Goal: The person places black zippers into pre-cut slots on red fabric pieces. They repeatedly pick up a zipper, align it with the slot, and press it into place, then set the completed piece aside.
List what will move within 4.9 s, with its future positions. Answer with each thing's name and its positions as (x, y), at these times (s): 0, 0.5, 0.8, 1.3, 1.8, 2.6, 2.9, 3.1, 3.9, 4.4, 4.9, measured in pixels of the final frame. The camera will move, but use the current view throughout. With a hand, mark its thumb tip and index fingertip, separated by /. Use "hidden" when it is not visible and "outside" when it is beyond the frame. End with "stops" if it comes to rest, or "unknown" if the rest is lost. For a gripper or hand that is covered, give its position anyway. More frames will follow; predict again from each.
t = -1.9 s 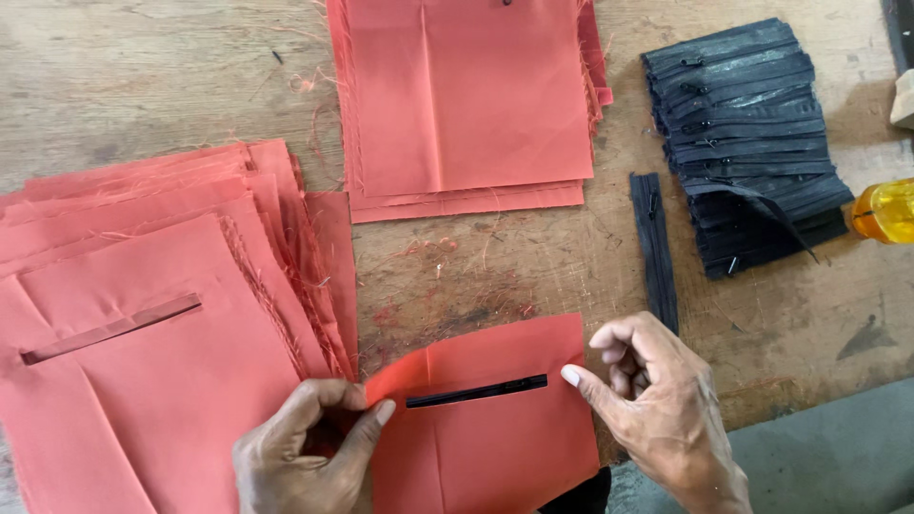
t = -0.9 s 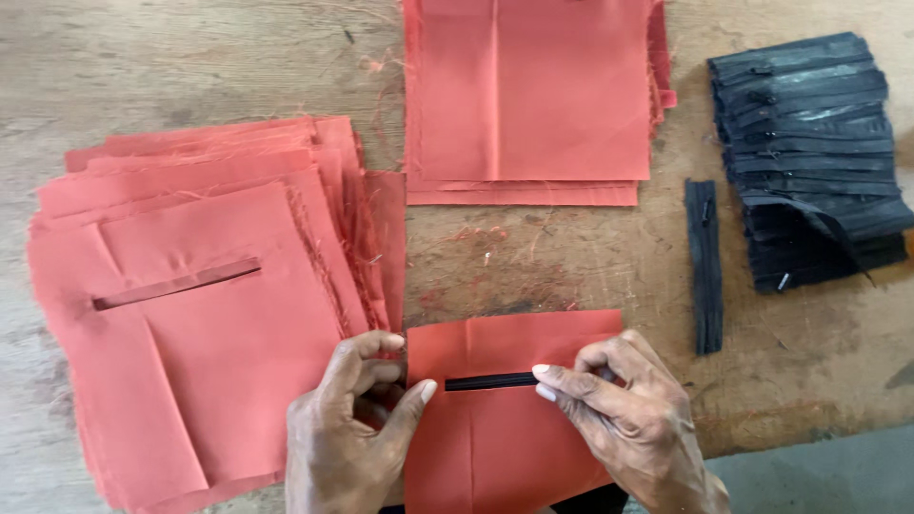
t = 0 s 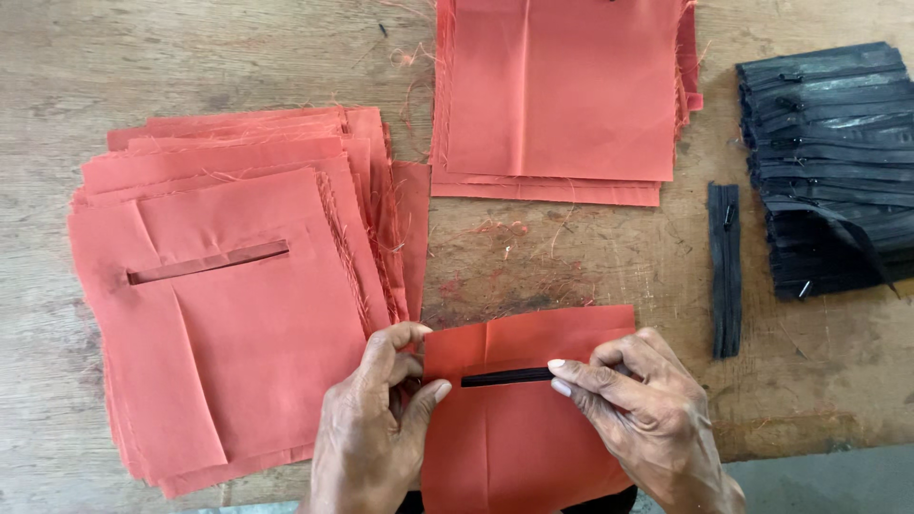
red fabric piece with slot: (526, 414) (526, 415) (526, 416) (532, 417) (533, 416) (532, 415) (528, 416) (527, 417) (527, 414) (537, 432) (560, 433)
black zipper: (523, 376) (523, 374) (524, 373) (529, 372) (536, 373) (527, 376) (524, 375) (523, 376) (526, 374) (552, 373) (568, 374)
left hand: (443, 386)/(416, 331) (442, 383)/(421, 337) (444, 382)/(425, 345) (434, 386)/(450, 353) (508, 382)/(523, 357) (457, 391)/(459, 376) (444, 387)/(440, 376) (438, 403)/(456, 360) (445, 394)/(450, 357) (542, 377)/(547, 339) (572, 373)/(570, 369)
right hand: (560, 384)/(556, 357) (560, 385)/(556, 358) (560, 385)/(556, 357) (560, 382)/(556, 356) (555, 385)/(553, 352) (594, 390)/(592, 364) (604, 392)/(601, 363) (606, 401)/(567, 371) (611, 390)/(613, 356) (621, 400)/(678, 307) (585, 364)/(587, 348)

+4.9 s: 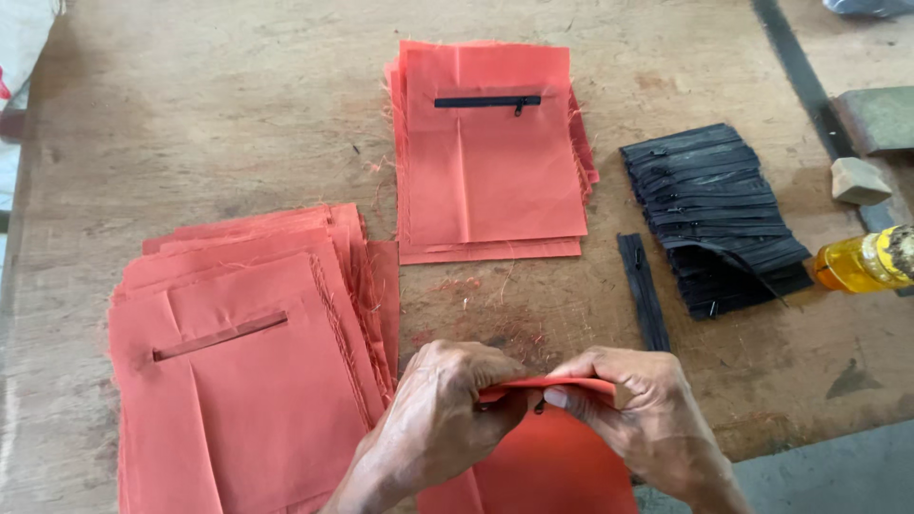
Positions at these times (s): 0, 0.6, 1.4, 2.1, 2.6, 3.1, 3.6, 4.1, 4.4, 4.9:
red fabric piece with slot: (528, 450) (543, 447) (557, 364) (492, 156) (483, 162) (486, 150) stops
black zipper: (534, 401) (543, 396) (577, 319) (490, 111) (478, 115) (485, 110) stops
black zipper: (644, 297) (644, 297) (644, 297) (644, 297) (644, 297) (639, 295) (554, 354) (541, 343) (538, 345) (491, 418)
left hand: (535, 397)/(533, 394) (535, 403)/(544, 368) (482, 334)/(455, 328) (499, 331)/(464, 270) (500, 343)/(474, 279) (495, 329)/(488, 289) (550, 351)/(560, 349) (570, 401)/(545, 351) (552, 398)/(533, 358) (495, 437)/(496, 439)
right hand: (554, 397)/(553, 382) (577, 392)/(574, 360) (625, 324)/(627, 304) (561, 107)/(592, 66) (484, 140)/(467, 81) (634, 313)/(655, 283) (584, 387)/(593, 354) (586, 369)/(576, 350) (574, 392)/(560, 369) (554, 439)/(541, 411)

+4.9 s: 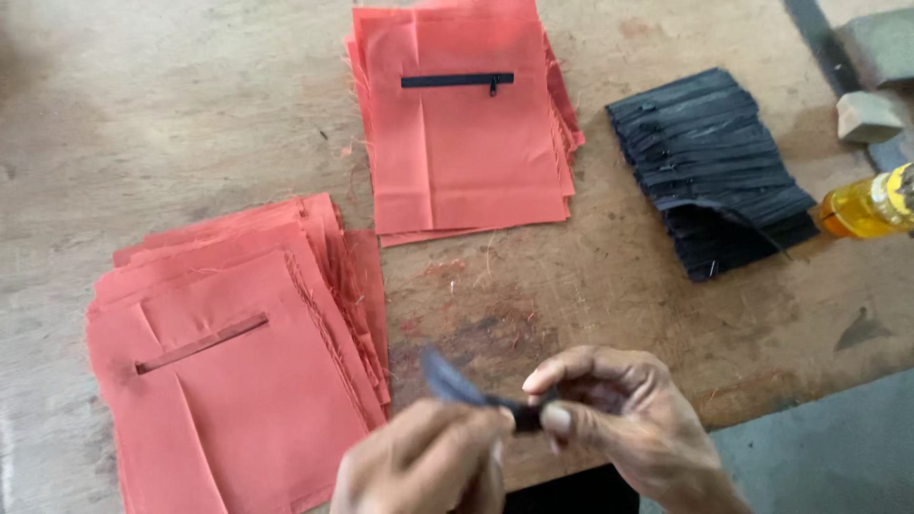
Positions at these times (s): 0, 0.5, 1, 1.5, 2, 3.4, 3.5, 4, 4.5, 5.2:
black zipper: (488, 403) (517, 383) (507, 376) (515, 378) (499, 381) stops
red fabric piece with slot: (228, 397) (228, 397) (228, 397) (228, 397) (228, 397) (446, 380) (466, 393) (527, 510) (518, 467) (513, 469)
left hand: (493, 421)/(494, 423) (518, 413)/(534, 383) (525, 398)/(529, 373) (505, 394)/(505, 379) (350, 360)/(331, 360) (354, 369)/(314, 355) (361, 395)/(317, 379) (464, 494)/(446, 444) (401, 452)/(418, 445) (402, 452)/(400, 454)
right hand: (556, 416)/(541, 390) (577, 386)/(577, 363) (573, 376)/(582, 344) (590, 370)/(594, 336) (507, 385)/(494, 353) (527, 320)/(501, 319) (565, 346)/(548, 336) (688, 434)/(692, 409) (616, 410)/(616, 400) (597, 414)/(604, 392)

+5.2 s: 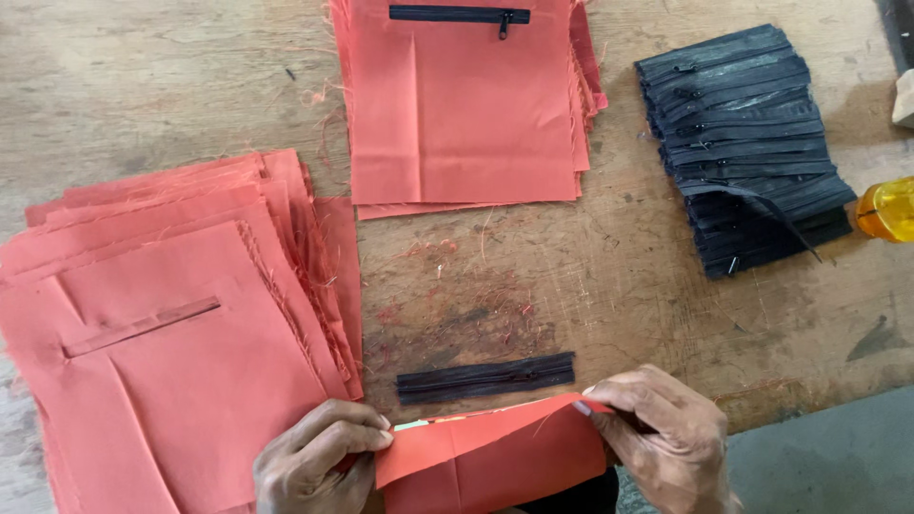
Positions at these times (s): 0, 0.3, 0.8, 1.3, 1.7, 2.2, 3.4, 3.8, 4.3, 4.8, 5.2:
red fabric piece with slot: (493, 460) (492, 459) (504, 455) (511, 449) (504, 451) (498, 447) (498, 434) (497, 432) (497, 431) (495, 430) (493, 423)
left hand: (377, 435)/(374, 440) (375, 433)/(371, 442) (394, 438)/(387, 429) (412, 426)/(401, 424) (404, 433)/(395, 425) (377, 436)/(373, 427) (399, 419)/(379, 422) (397, 419)/(379, 420) (397, 410)/(385, 406) (401, 401)/(382, 399) (406, 393)/(387, 390)
right hand: (584, 407)/(594, 387) (574, 411)/(592, 389) (592, 408)/(605, 387) (608, 395)/(621, 379) (609, 393)/(620, 385) (589, 397)/(606, 386) (587, 382)/(601, 371) (582, 387)/(600, 374) (578, 381)/(595, 368) (595, 377)/(615, 353) (540, 386)/(537, 368)

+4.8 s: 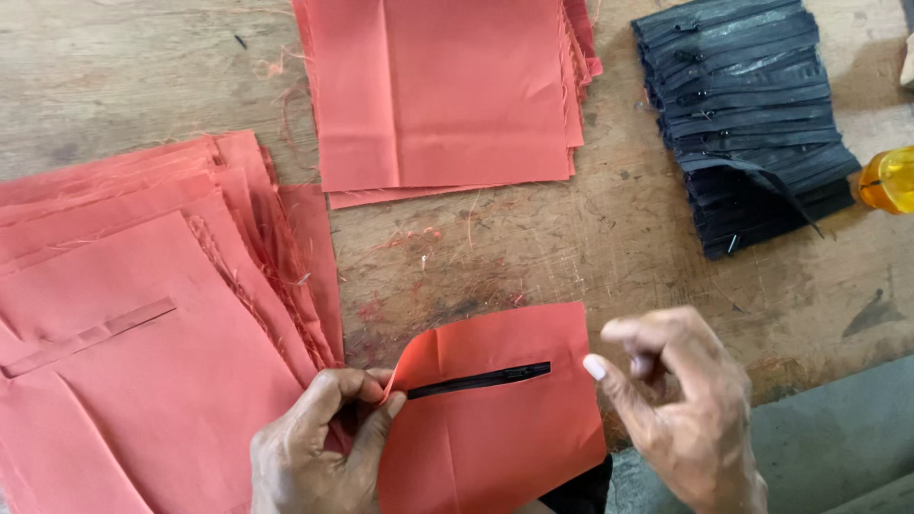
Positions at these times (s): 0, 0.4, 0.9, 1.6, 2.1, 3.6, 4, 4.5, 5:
left hand: (390, 394)/(370, 394) (395, 386)/(375, 384) (399, 377)/(379, 378) (409, 379)/(368, 351) (414, 383)/(361, 349) (412, 377)/(377, 365) (413, 381)/(400, 371) (403, 379)/(391, 338) (455, 399)/(468, 368)
right hand: (589, 362)/(610, 338) (533, 375)/(530, 357) (517, 386)/(511, 371) (519, 379)/(510, 355) (522, 379)/(513, 355) (530, 381)/(521, 357) (529, 379)/(520, 354) (522, 373)/(513, 350) (521, 379)/(510, 352)

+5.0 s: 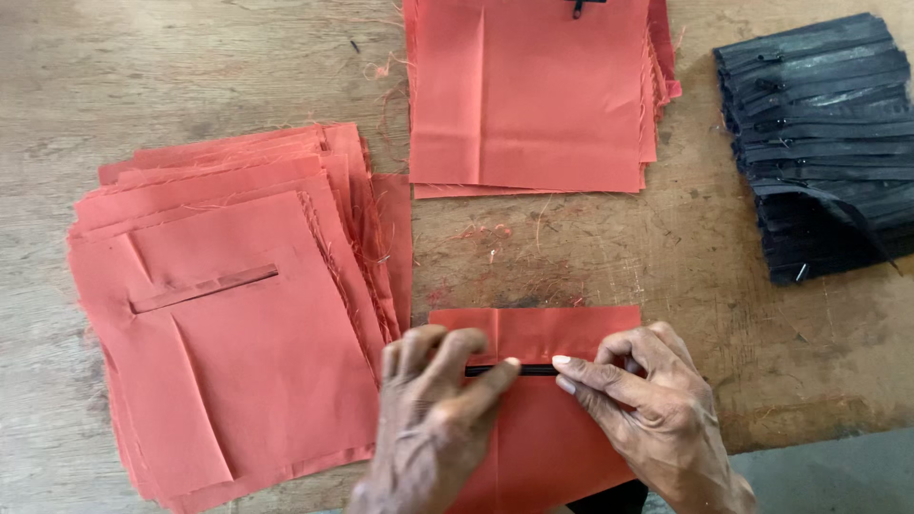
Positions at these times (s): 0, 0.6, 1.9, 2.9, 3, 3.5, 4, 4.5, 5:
black zipper: (534, 370) (531, 369) (547, 369) (579, 366) (574, 365) (526, 365) (528, 366) (548, 373) (538, 379)
red fabric piece with slot: (536, 410) (542, 411) (535, 410) (547, 418) (545, 418) (525, 405) (525, 405) (539, 413) (580, 421)
left hand: (497, 395)/(513, 366) (530, 397)/(552, 362) (514, 367)/(523, 364) (564, 377)/(572, 366) (552, 378)/(563, 367) (466, 372)/(459, 357) (468, 383)/(479, 353) (531, 366)/(535, 310) (560, 394)/(564, 363)
right hand: (563, 385)/(556, 356) (592, 381)/(588, 354) (609, 385)/(607, 355) (592, 381)/(588, 354) (594, 382)/(590, 355) (632, 382)/(630, 358) (606, 383)/(598, 359) (594, 372)/(594, 346) (596, 371)/(588, 345)

